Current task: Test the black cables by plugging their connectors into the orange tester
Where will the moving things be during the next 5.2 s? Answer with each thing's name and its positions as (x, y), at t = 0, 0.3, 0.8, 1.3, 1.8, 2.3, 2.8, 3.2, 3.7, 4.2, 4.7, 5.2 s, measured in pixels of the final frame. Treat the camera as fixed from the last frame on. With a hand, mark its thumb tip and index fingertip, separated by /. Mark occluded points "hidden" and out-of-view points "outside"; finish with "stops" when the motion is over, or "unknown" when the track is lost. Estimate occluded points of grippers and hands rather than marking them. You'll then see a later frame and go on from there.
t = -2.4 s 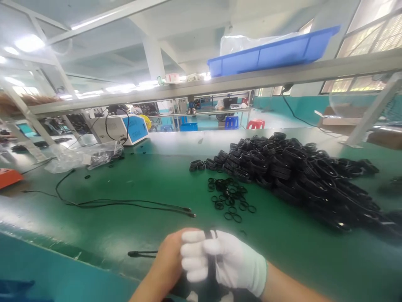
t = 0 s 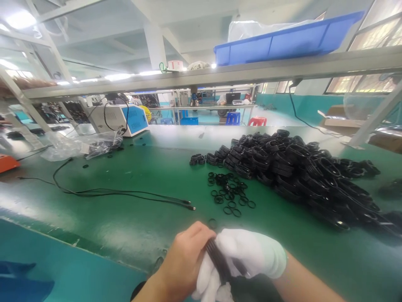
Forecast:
black cable: (217, 258) (201, 237) (204, 230) (203, 233) (209, 232) (233, 204) (236, 223) (223, 241) (212, 234) (211, 237) (215, 220) (222, 218)
black elastic band: hidden hidden hidden hidden hidden hidden (221, 234) (215, 261) (203, 241) (216, 257) hidden hidden
left hand: (207, 239)/(219, 244) (193, 230)/(207, 238) (192, 226)/(201, 212) (196, 230)/(198, 226) (194, 223)/(202, 216) (210, 218)/(210, 226) (206, 229)/(209, 239) (206, 269)/(206, 269) (204, 266)/(210, 229) (213, 266)/(212, 240) (207, 248)/(212, 256) (200, 213)/(203, 214)

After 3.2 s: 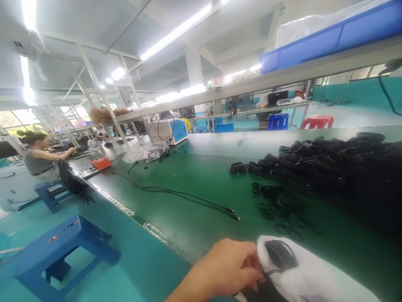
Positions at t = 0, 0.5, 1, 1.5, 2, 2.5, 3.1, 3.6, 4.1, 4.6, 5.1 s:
black cable: (281, 255) (279, 241) (277, 244) (291, 226) (303, 224) (288, 234) (286, 237) (272, 230) (267, 229) (272, 226) (297, 227)
black elastic band: (270, 273) (254, 250) (270, 271) hidden hidden hidden hidden hidden hidden hidden hidden
left hand: (259, 280)/(260, 279) (257, 276)/(262, 239) (268, 280)/(264, 251) (258, 258)/(264, 269) (250, 219)/(253, 221) (251, 225)/(265, 228) (253, 230)/(262, 228) (241, 227)/(260, 227) (239, 225)/(257, 227) (240, 224)/(257, 226) (249, 220)/(258, 212)
right hand: (280, 288)/(273, 269) (266, 275)/(239, 238) unknown

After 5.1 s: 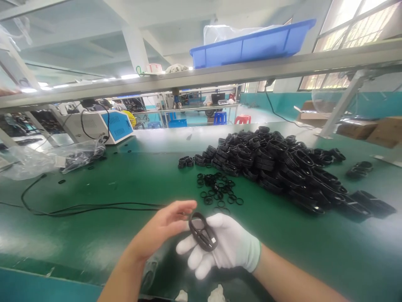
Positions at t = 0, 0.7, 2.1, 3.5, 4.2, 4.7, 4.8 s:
black cable: (202, 232) (196, 226) (191, 166) stops
black cable: (85, 208) (85, 208) (85, 208) (80, 248) (132, 226) (118, 246) (124, 238)
left hand: (187, 221)/(196, 209) (186, 230)/(191, 212) (136, 250)/(142, 250) (141, 218)/(149, 217) (198, 214)/(204, 222) (192, 235)/(191, 241) (189, 224)/(190, 231)
right hand: (207, 219)/(185, 243) (198, 240)/(191, 222) (184, 173)/(187, 169) (165, 238)/(160, 242) (216, 242)/(198, 248) (208, 229)/(186, 230) (206, 251)/(175, 255)

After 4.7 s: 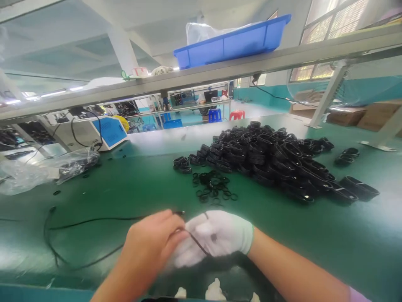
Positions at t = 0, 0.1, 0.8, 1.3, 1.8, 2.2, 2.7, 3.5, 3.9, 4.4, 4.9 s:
black cable: (110, 254) (115, 246) (198, 242) (205, 224) (200, 239) (200, 228) (195, 248) (193, 264) (194, 258) (192, 258) (194, 261)
left hand: (186, 236)/(185, 242) (183, 225)/(183, 231) (193, 237)/(186, 239) (186, 252)/(190, 263) (177, 232)/(182, 241) (187, 249)/(193, 258) (176, 240)/(186, 250) (186, 250)/(185, 250) (186, 231)/(188, 237) (188, 245)/(199, 236) (187, 249)/(200, 255)
right hand: (200, 229)/(179, 231) (196, 250)/(169, 256) (199, 253)/(172, 260) (197, 211)/(187, 200) (197, 227)/(181, 218) (192, 221)/(186, 209) (190, 247)/(175, 236) (187, 270)/(173, 275) (195, 249)/(180, 260) (196, 284)/(185, 301) unknown

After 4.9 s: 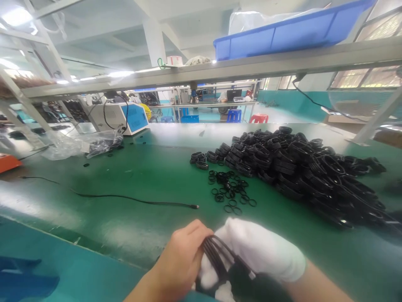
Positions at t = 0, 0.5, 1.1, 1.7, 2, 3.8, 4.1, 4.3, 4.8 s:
black cable: (217, 255) (202, 233) (204, 233) (206, 238) (212, 238) (235, 224) (222, 218) (217, 215) (210, 229)
black elastic band: hidden hidden hidden hidden hidden hidden hidden (202, 217) (216, 247)
left hand: (204, 241)/(216, 250) (196, 229)/(208, 232) (202, 228)/(201, 225) (193, 231)/(204, 230) (197, 227)/(205, 227) unknown

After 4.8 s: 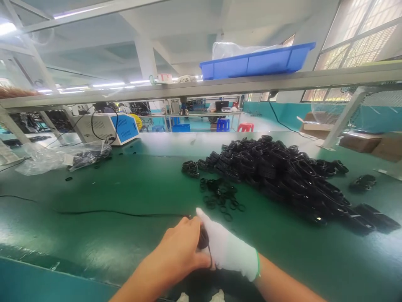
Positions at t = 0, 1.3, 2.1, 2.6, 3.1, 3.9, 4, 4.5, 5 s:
black cable: (203, 237) (206, 234) (201, 235) (196, 228) (192, 230) (200, 230) (200, 233) (195, 224) (192, 198)
left hand: (204, 261)/(205, 240) (193, 229)/(206, 221) (189, 223)/(199, 211) (187, 217)/(197, 214) (182, 223)/(195, 221) (184, 215)/(193, 208) (188, 221)/(197, 213) (179, 210)/(188, 212) (185, 202)/(185, 203)

